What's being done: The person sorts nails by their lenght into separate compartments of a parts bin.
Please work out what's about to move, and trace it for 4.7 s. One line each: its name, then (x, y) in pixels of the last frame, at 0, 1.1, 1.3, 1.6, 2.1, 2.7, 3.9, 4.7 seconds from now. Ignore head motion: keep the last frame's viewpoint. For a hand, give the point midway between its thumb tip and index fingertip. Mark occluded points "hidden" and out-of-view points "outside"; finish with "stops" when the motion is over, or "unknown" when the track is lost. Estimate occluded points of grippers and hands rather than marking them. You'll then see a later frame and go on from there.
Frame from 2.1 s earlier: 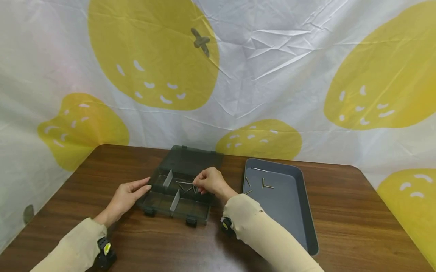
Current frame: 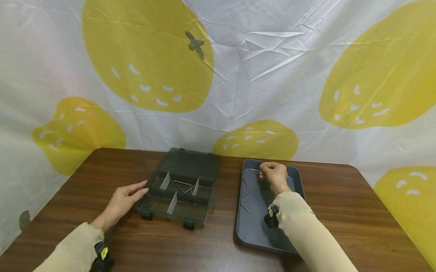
long silver nail: (256, 170) (257, 170) (257, 170) (257, 170) (256, 171) (256, 172) (256, 166) (229, 160)
right hand: (261, 164) (264, 170) (264, 170) (264, 170) (263, 172) (263, 174) (262, 170) (236, 164)

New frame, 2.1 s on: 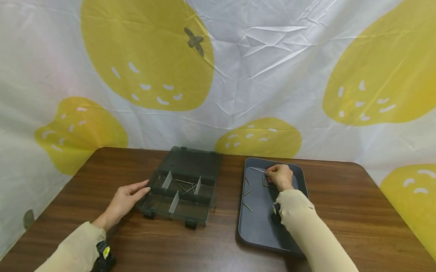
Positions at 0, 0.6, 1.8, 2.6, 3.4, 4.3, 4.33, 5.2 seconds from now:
long silver nail: (258, 169) (258, 171) (258, 164) (231, 159) (197, 166) (185, 177) (185, 177) (185, 188)
right hand: (266, 171) (266, 173) (265, 168) (238, 162) (209, 170) (198, 178) (198, 178) (196, 184)

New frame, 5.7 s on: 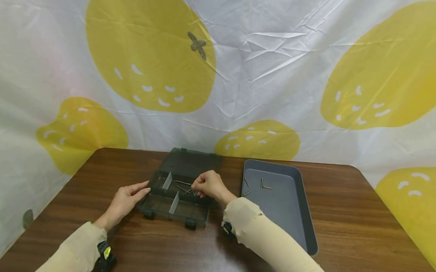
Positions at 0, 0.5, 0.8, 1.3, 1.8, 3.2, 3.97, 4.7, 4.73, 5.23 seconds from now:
short metal nail: (246, 208) (246, 208) (246, 208) (246, 208) (246, 208) (245, 206) (245, 198) (223, 175) (220, 176) (191, 188)
right hand: (197, 185) (202, 177) (217, 171) (246, 180) (248, 197) (249, 203) (249, 197) (226, 179) (224, 179) (196, 190)

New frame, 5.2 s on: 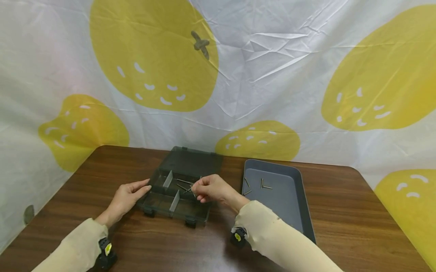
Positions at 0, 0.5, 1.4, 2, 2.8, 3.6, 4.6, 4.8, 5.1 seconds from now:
short metal nail: (191, 187) (182, 199) (179, 215) stops
right hand: (197, 188) (188, 198) (187, 202) (194, 190) (238, 179) (251, 185) (250, 189) stops

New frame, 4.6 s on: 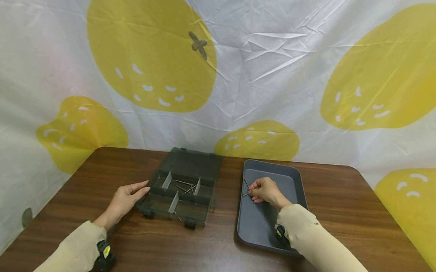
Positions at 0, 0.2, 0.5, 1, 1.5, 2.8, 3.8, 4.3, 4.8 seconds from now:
short metal nail: (246, 194) (246, 195) (247, 195) (247, 194) (248, 190) (189, 191) (179, 208) (186, 215) (186, 215)
right hand: (250, 190) (250, 190) (251, 191) (251, 191) (253, 188) (197, 192) (188, 204) (190, 199) (210, 184)

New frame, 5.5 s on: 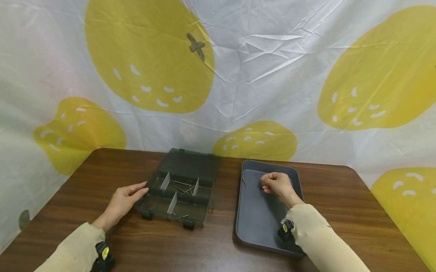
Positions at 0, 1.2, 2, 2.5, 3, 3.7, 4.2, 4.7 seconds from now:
short metal nail: hidden (263, 188) (263, 189) (262, 188) (257, 182) (232, 174) (207, 179) (186, 192)
right hand: (261, 176) (265, 185) (264, 187) (264, 187) (258, 182) (236, 176) (213, 180) (194, 192)

